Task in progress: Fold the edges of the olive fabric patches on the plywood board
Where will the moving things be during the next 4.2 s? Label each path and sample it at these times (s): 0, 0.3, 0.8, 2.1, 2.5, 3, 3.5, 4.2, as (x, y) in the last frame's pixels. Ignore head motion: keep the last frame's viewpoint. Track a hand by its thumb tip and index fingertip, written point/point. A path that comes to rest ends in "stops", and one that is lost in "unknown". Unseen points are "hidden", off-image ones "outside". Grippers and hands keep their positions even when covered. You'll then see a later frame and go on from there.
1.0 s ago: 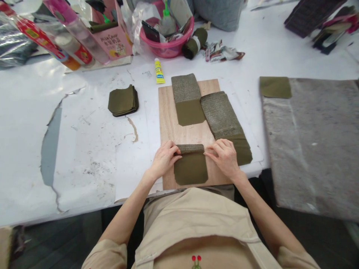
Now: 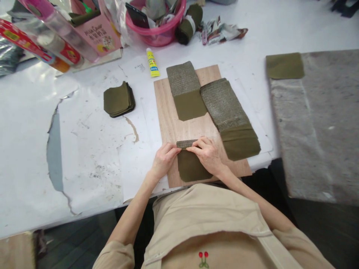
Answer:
left hand: (178, 152)/(181, 151) (177, 154)/(182, 151) (177, 153)/(182, 151) (182, 157)/(188, 148) (182, 158)/(188, 149) (183, 159)/(190, 149) stops
right hand: (193, 150)/(187, 149) (192, 149)/(187, 150) (191, 151)/(185, 150) (191, 152)/(186, 151) (197, 150)/(192, 150) (201, 149)/(196, 149) (206, 149)/(200, 148) (201, 149)/(197, 149)

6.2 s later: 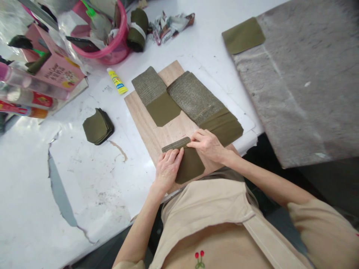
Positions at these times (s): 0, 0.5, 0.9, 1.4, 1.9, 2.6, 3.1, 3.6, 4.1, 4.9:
olive fabric patch with clipped corners: (188, 164) (188, 164) (188, 163) (188, 163) (185, 164) (185, 166) (185, 164) (172, 169) (155, 170) (139, 170)
olive fabric patch with gray glued edge: (176, 144) (177, 144) (177, 143) (176, 144) (175, 146) (172, 148) (176, 146) (185, 168) (181, 164) (182, 162)
left hand: (176, 160)/(183, 149) (179, 158)/(186, 147) (180, 159)/(187, 146) (178, 159)/(185, 147) (162, 166)/(163, 161) (168, 162)/(168, 156) (172, 156)/(174, 156) (158, 166)/(162, 166) (137, 171)/(141, 169) (160, 160)/(161, 154)
right hand: (191, 145)/(188, 146) (197, 143)/(192, 142) (194, 146)/(190, 144) (194, 147)/(189, 145) (193, 145)/(191, 145) (186, 148)/(188, 149) (188, 148)/(190, 148) (175, 154)/(170, 151) (176, 151)/(177, 152) (181, 155)/(178, 151)

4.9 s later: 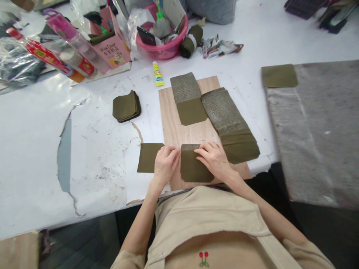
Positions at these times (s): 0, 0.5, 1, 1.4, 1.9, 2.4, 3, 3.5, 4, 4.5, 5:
left hand: (176, 155)/(179, 150) (186, 155)/(184, 148) (186, 155)/(183, 146) (187, 155)/(185, 152) (187, 155)/(185, 153) (187, 155)/(185, 151) (185, 152)/(185, 150) (182, 151)/(183, 152) (182, 152)/(184, 152) stops
right hand: (197, 157)/(195, 153) (190, 154)/(192, 154) (192, 155)/(191, 157) (195, 154)/(191, 153) (207, 154)/(208, 152) (193, 152)/(192, 152) (192, 152)/(191, 152) (193, 152)/(190, 152) stops

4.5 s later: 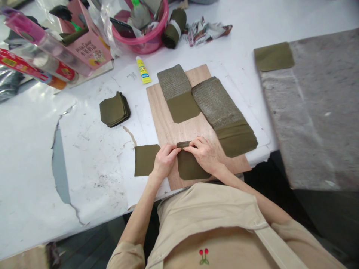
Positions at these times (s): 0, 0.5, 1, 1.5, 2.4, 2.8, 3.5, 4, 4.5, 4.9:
left hand: (176, 152)/(181, 150) (176, 153)/(180, 151) (177, 153)/(180, 151) (178, 153)/(181, 151) (176, 155)/(180, 152) (180, 156)/(186, 147) (181, 157)/(185, 148) (183, 158)/(188, 147) (185, 157)/(192, 147) (189, 156)/(197, 146)
right hand: (188, 150)/(184, 149) (188, 150)/(184, 149) (188, 150)/(183, 149) (187, 151)/(183, 150) (187, 152)/(183, 151) (187, 151)/(184, 151) (196, 149)/(192, 149) (200, 147)/(196, 147) (204, 148)/(198, 147) (207, 148)/(202, 146)

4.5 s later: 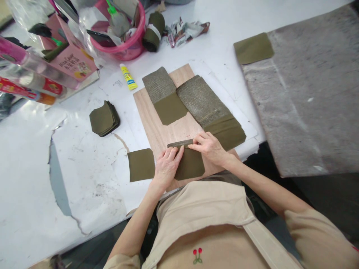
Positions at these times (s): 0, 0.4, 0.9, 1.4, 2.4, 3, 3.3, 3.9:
left hand: (176, 158)/(183, 147) (180, 157)/(187, 146) (181, 155)/(189, 145) (181, 155)/(190, 145) (184, 156)/(192, 145) (166, 159)/(167, 157) (167, 157)/(164, 158) (184, 153)/(184, 151)
right hand: (193, 147)/(188, 147) (196, 146)/(192, 145) (198, 146)/(196, 144) (197, 146)/(195, 145) (202, 149)/(196, 145) (196, 147)/(195, 147) (191, 149)/(191, 147) (189, 150)/(189, 150)

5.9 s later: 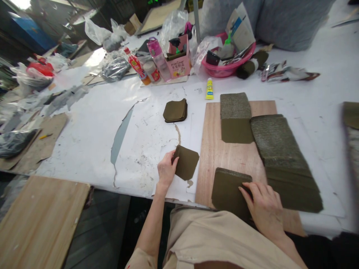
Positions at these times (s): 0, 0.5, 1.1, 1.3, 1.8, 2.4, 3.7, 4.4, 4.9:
left hand: (177, 157)/(176, 151) (180, 162)/(181, 155) (186, 165)/(186, 158) (206, 171)/(208, 168) (221, 176)/(220, 169) (224, 178)/(221, 170) (224, 178)/(221, 176) (178, 161)/(172, 156) (178, 161)/(174, 163)
right hand: (242, 188)/(245, 186) (243, 187)/(245, 185) (242, 182)/(242, 180) (231, 178)/(230, 176) (228, 178)/(228, 179) (230, 178)/(229, 176) (230, 177)/(229, 172) (235, 175)/(233, 170) (231, 171)/(230, 164)

